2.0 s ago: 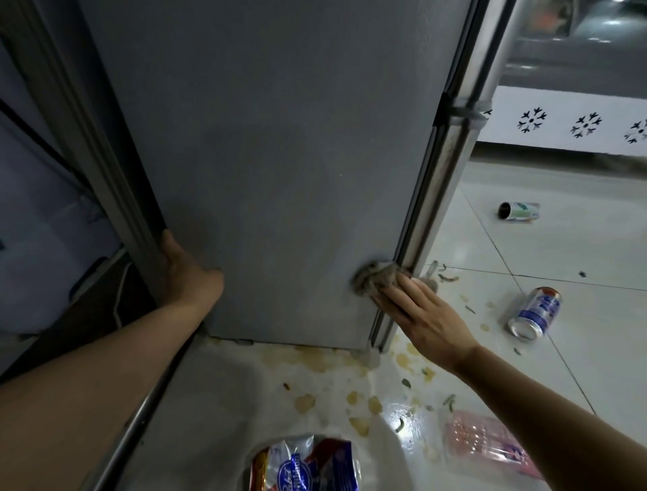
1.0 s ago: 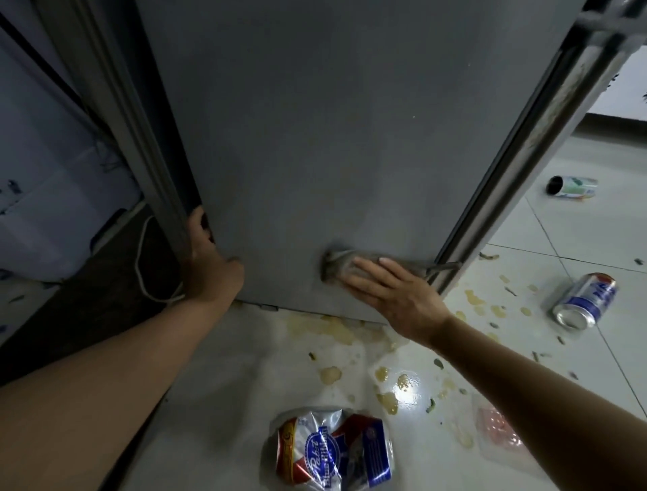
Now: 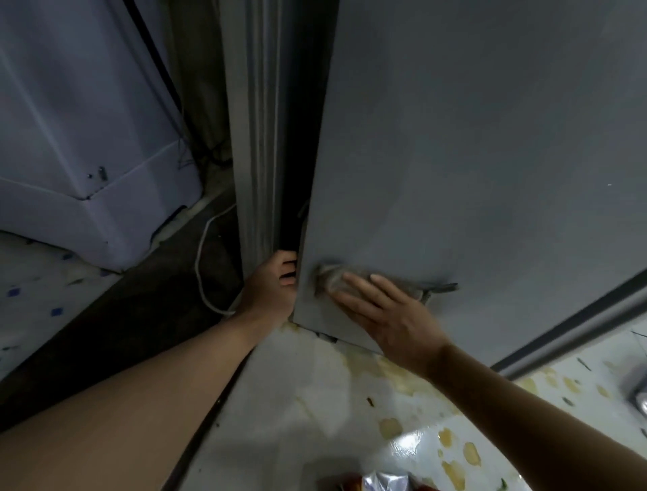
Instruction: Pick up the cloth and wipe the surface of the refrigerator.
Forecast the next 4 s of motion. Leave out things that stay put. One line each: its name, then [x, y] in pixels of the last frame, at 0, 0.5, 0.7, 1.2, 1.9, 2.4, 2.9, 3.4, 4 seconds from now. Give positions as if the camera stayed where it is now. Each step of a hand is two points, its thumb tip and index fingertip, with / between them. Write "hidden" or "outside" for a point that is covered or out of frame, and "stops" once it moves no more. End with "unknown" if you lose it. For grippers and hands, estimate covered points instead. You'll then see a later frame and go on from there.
gray-brown cleaning cloth: [356, 283] [340, 223] [313, 281] [312, 280] [353, 305] [430, 305] [454, 336] [465, 361] [490, 376]
left hand: [296, 285]/[302, 260] [277, 301]/[293, 276] [284, 310]/[292, 293] [264, 312]/[271, 297] [290, 316]/[298, 293] [312, 319]/[297, 290] [362, 330]/[338, 302] [381, 338]/[348, 307] [390, 368]/[383, 324]
right hand: [368, 319]/[335, 291] [338, 258]/[308, 230] [319, 318]/[288, 294] [318, 314]/[293, 289] [362, 337]/[331, 316] [443, 340]/[411, 312] [466, 368]/[428, 338] [492, 394]/[461, 377] [525, 427]/[486, 395]

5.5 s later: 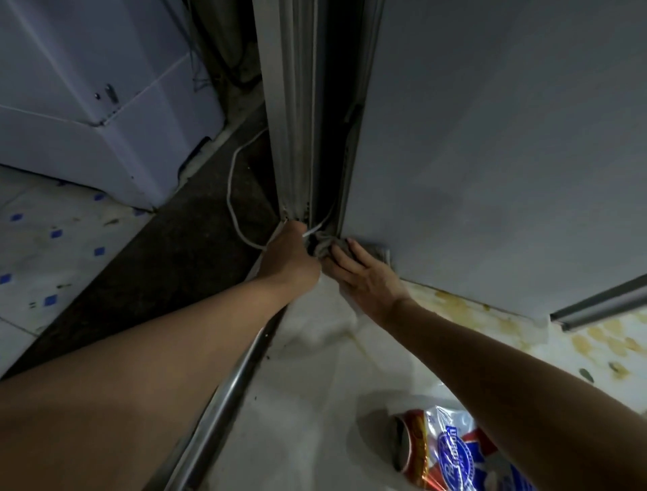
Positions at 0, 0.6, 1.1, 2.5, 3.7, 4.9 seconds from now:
gray-brown cleaning cloth: [344, 250] [380, 258] [371, 257] [568, 326] [557, 327] outside
left hand: [316, 260]/[307, 232] [358, 250]/[345, 214] [340, 258]/[338, 214] [457, 285]/[427, 256] [545, 299]/[519, 272] outside
right hand: [345, 279]/[320, 254] [361, 288]/[337, 262] [355, 289]/[336, 269] [567, 360]/[548, 335] [570, 328]/[591, 317] outside

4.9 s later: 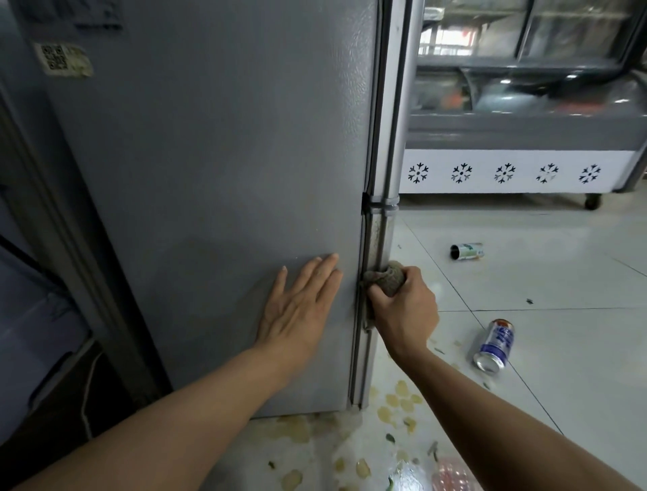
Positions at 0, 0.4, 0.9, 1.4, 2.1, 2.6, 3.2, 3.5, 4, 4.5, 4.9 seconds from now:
gray-brown cleaning cloth: [385, 281] [392, 246] [395, 208] [399, 178] outside outside outside [359, 10] [354, 24] [358, 42] [396, 46]
left hand: [306, 307]/[337, 255] [312, 259]/[341, 199] [314, 98]/[349, 3] [330, 58]/outside [329, 47]/outside outside outside outside [343, 6]/[335, 9] [339, 9]/[336, 13] outside
right hand: [373, 282]/[393, 276] [377, 245]/[400, 233] [373, 216]/[401, 194] [381, 186]/[405, 171] outside outside outside [360, 20]/[352, 11] [347, 32]/[353, 24] [355, 37]/[359, 43] [395, 30]/[386, 51]

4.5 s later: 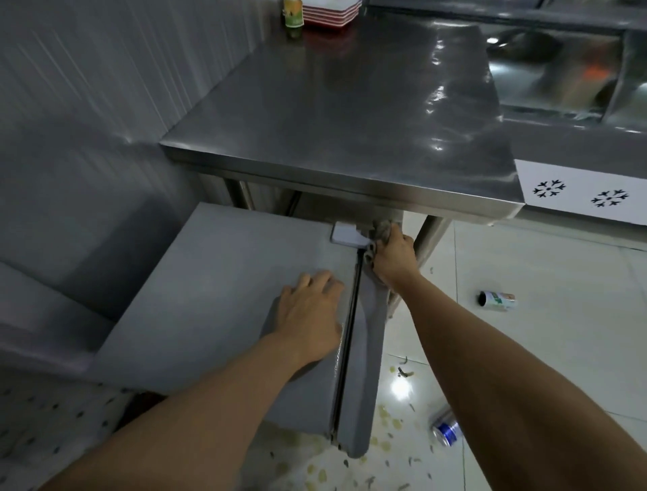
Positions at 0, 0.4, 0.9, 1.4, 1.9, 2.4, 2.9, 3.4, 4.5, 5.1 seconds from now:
gray-brown cleaning cloth: [382, 239] [398, 312] [525, 386] outside outside [524, 289] [445, 273] [419, 272] [380, 283] [375, 314]
left hand: [333, 318]/[343, 280] [322, 341]/[336, 306] [369, 423]/[377, 360] outside/[563, 414] [634, 484]/[566, 420] [490, 390]/[431, 346] [465, 379]/[417, 354] [410, 381]/[390, 347] [377, 356]/[374, 351] [376, 389]/[376, 371]
right hand: [376, 245]/[389, 226] [401, 298]/[392, 297] [546, 385]/[519, 345] outside outside [530, 277]/[508, 273] [456, 272]/[431, 253] [424, 290]/[415, 261] [373, 298]/[384, 277] [366, 323]/[385, 318]

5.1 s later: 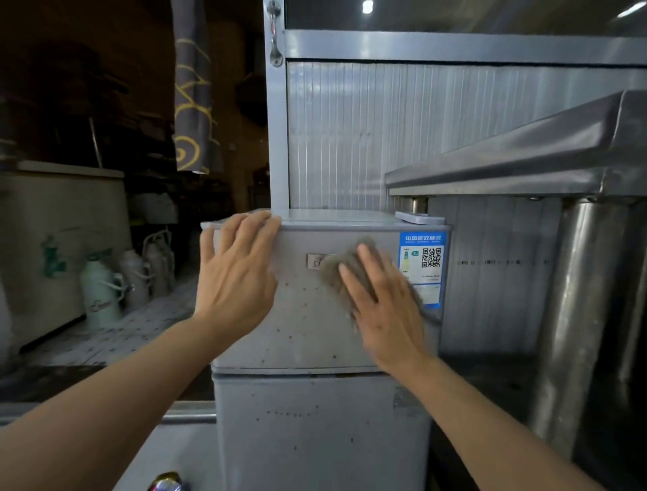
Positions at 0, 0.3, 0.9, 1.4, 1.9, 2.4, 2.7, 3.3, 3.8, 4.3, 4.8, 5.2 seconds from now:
gray-brown cleaning cloth: [354, 276] [333, 278] [296, 262] [263, 249] [225, 230] [232, 338] [221, 228] [235, 385] [270, 351] [328, 347] [357, 348] [412, 366]
left hand: [264, 272]/[272, 220] [248, 268]/[250, 218] [202, 272]/[216, 215] [204, 286]/[197, 234] [197, 323]/[192, 284] [184, 387]/[177, 347] [193, 374]/[190, 331] [204, 432]/[197, 398] [223, 399]/[210, 354] [251, 381]/[213, 354] [249, 382]/[216, 363] [249, 383]/[216, 362]
right hand: [350, 305]/[345, 258] [319, 312]/[310, 273] [289, 298]/[269, 254] [256, 282]/[237, 238] [225, 260]/[204, 225] [226, 378]/[212, 361] [219, 260]/[204, 235] [248, 417]/[218, 397] [284, 372]/[248, 351] [333, 371]/[314, 343] [346, 377]/[343, 339] [382, 389]/[404, 353]

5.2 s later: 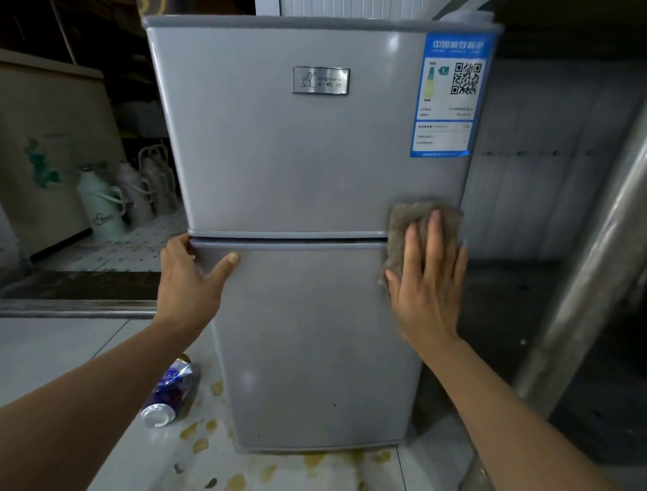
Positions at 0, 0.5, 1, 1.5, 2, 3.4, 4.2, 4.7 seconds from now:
gray-brown cleaning cloth: [423, 235] [433, 271] [417, 342] [416, 301] [371, 294] [240, 333] [247, 412] [268, 372]
left hand: [234, 252]/[196, 232] [235, 253]/[201, 238] [237, 289]/[212, 287] [241, 310]/[219, 307] [239, 311]/[224, 311] [192, 350]/[218, 352] [187, 373]/[210, 386] [217, 372]/[236, 378]
right hand: [385, 263]/[414, 220] [409, 273]/[458, 258] [397, 339]/[439, 332] [383, 310]/[427, 292] [336, 317]/[352, 283] [250, 356]/[215, 342] [259, 431]/[230, 422] [284, 390]/[250, 381]

